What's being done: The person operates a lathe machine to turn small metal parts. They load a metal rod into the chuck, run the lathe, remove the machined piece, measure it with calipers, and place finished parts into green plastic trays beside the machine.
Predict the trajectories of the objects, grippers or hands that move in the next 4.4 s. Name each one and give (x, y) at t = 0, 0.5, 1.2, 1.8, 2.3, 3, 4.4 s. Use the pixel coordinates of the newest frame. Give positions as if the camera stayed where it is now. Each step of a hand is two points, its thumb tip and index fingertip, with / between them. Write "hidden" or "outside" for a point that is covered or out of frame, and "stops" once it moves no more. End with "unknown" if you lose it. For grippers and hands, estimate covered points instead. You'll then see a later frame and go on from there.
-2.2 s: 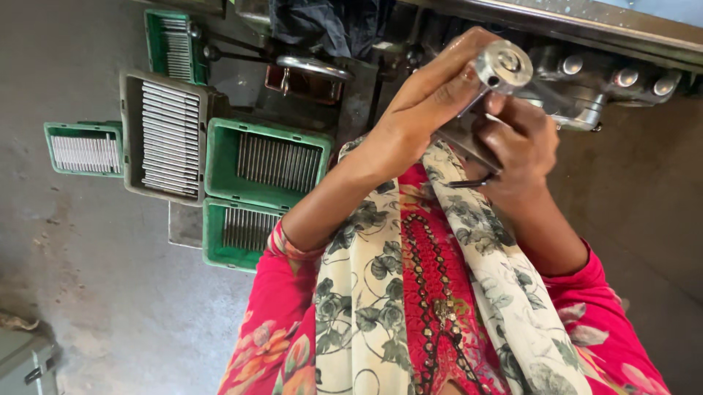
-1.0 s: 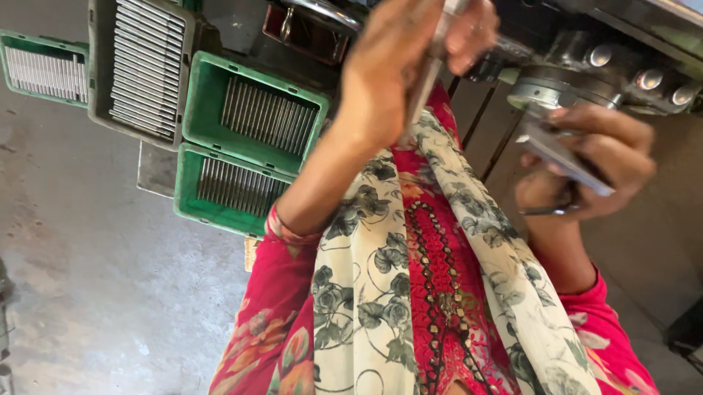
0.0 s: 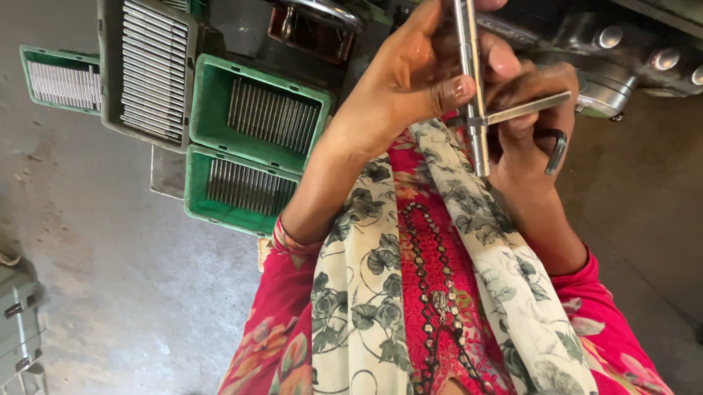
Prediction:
slim steel shaft: (471, 82) (454, 88) (431, 77) (438, 91) (403, 103) (468, 86) (463, 81)
round steel drive collar: hidden hidden hidden hidden (421, 33) (498, 52) (488, 38)
flat steel snap gauge: (514, 112) (507, 126) (464, 140) (465, 156) (526, 145) (470, 147) (460, 157)
black hex key: (557, 151) (532, 163) (485, 181) (480, 195) (529, 194) (471, 179) (467, 189)
left hand: (473, 88)/(483, 5) (442, 45)/(469, 36) (417, 17)/(463, 18) (425, 40)/(479, 46) (384, 43)/(455, 57) (460, 74)/(500, 79) (459, 65)/(497, 67)
right hand: (516, 128)/(514, 105) (506, 114)/(511, 108) (457, 122)/(478, 121) (461, 148)/(479, 134) (526, 158)/(547, 124) (461, 133)/(489, 115) (451, 130)/(468, 128)

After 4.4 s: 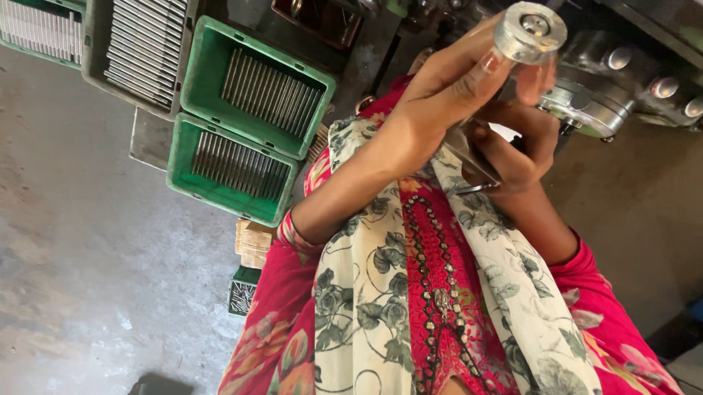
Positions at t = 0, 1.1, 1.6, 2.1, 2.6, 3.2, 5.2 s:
slim steel shaft: (497, 77) (264, 128) (249, 117) (330, 57) (395, 49) (388, 53) hidden
round steel drive collar: (529, 33) (248, 95) (221, 100) (323, 39) (396, 42) (425, 76) (504, 112)
black hex key: (477, 189) hidden hidden (463, 68) (441, 43) hidden (527, 117)
left hand: (498, 59)/(531, 65) (271, 85)/(268, 93) (231, 82)/(239, 94) (346, 11)/(349, 35) (427, 19)/(401, 48) (448, 47)/(419, 71) (255, 104)/(235, 95)
right hand: (465, 127)/(484, 126) outside (674, 13)/(679, 13) (447, 66)/(442, 65) (452, 32)/(438, 45) (444, 38)/(430, 56) (519, 118)/(527, 115)

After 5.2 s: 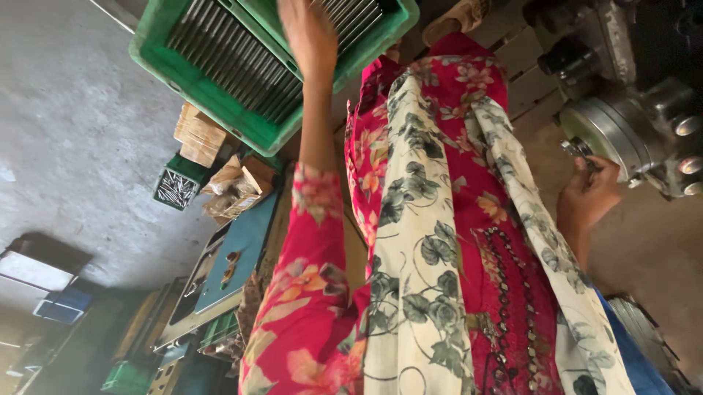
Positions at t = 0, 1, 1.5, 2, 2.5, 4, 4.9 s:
slim steel shaft: hidden hidden hidden (310, 31) (554, 70) (548, 75) outside
round steel drive collar: (569, 147) (525, 116) (528, 122) (552, 108) (609, 48) (622, 36) outside
black hex key: (589, 163) (541, 129) (542, 133) (563, 121) (627, 83) (643, 75) outside
left hand: (305, 10)/outside (279, 87)/(282, 64) (287, 73)/(281, 53) (305, 14)/outside (599, 51)/(614, 35) (626, 42)/(616, 38) outside
right hand: (581, 160)/(590, 161) (536, 128)/(545, 127) (537, 132)/(545, 132) (557, 122)/(567, 119) (620, 81)/(622, 78) (635, 90)/(650, 81) outside

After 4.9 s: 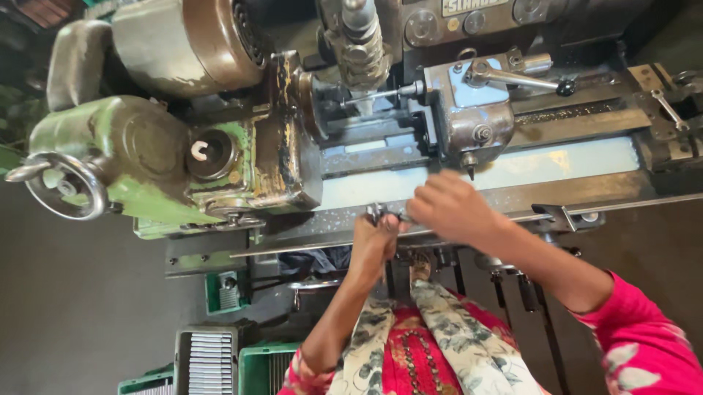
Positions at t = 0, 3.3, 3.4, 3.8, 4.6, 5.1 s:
slim steel shaft: (384, 250) hidden hidden hidden (369, 101) (369, 101)
slim steel shaft: (371, 97) hidden hidden hidden (351, 147) (251, 321)
round steel drive collar: (343, 100) hidden hidden hidden (328, 130) (247, 315)

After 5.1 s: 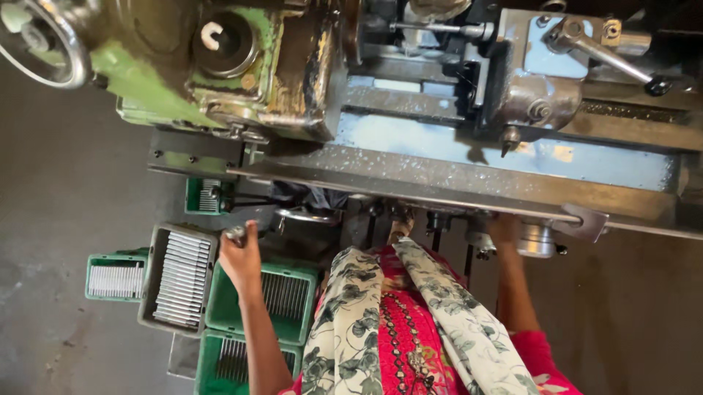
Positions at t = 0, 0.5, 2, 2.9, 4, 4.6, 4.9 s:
slim steel shaft: (238, 240) (343, 221) (328, 278) (266, 300) (285, 291) hidden hidden
round steel drive collar: (235, 234) (342, 216) (322, 256) (413, 269) (436, 281) (474, 315) (466, 306)
black hex key: hidden (375, 222) (331, 258) (428, 272) (450, 282) (488, 318) (480, 308)
left hand: (253, 221)/(243, 233) (358, 212)/(352, 215) (313, 228)/(327, 242) (269, 287)/(267, 282) (292, 288)/(286, 275) (265, 279)/(238, 276) (255, 296)/(235, 292)
right hand: (491, 206)/(496, 203) (381, 211)/(370, 219) (322, 262)/(325, 251) (422, 276)/(427, 266) (444, 283)/(448, 278) (481, 318)/(486, 314) (472, 310)/(477, 308)

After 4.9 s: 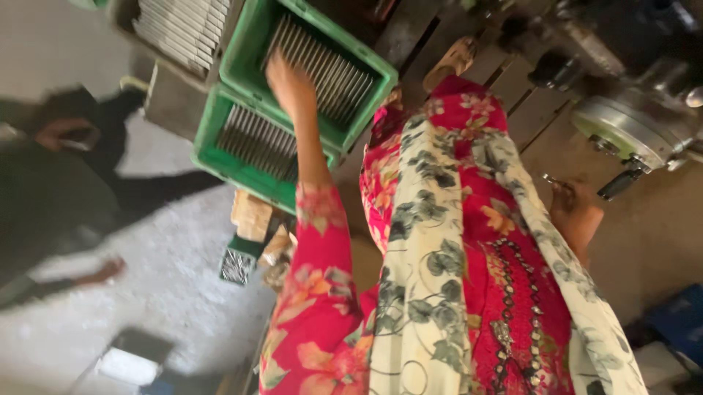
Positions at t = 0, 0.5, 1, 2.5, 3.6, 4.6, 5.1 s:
slim steel shaft: hidden hidden hidden (445, 93) (428, 99) (435, 107) (426, 113)
round steel drive collar: (547, 178) (519, 127) (513, 138) (479, 56) (465, 52) (470, 69) (471, 82)
black hex key: (564, 187) (533, 135) (524, 147) (508, 75) (498, 74) (495, 87) (495, 103)
left hand: (297, 52)/(271, 33) (315, 148)/(294, 123) (292, 134)/(295, 119) (468, 48)/(472, 43) (461, 44)/(464, 44) (476, 76)/(474, 69) (472, 90)/(473, 80)
right hand: (553, 185)/(560, 185) (525, 134)/(533, 130) (519, 145)/(524, 140) (502, 74)/(505, 67) (490, 85)/(503, 67) (498, 112)/(503, 83) (506, 118)/(499, 99)

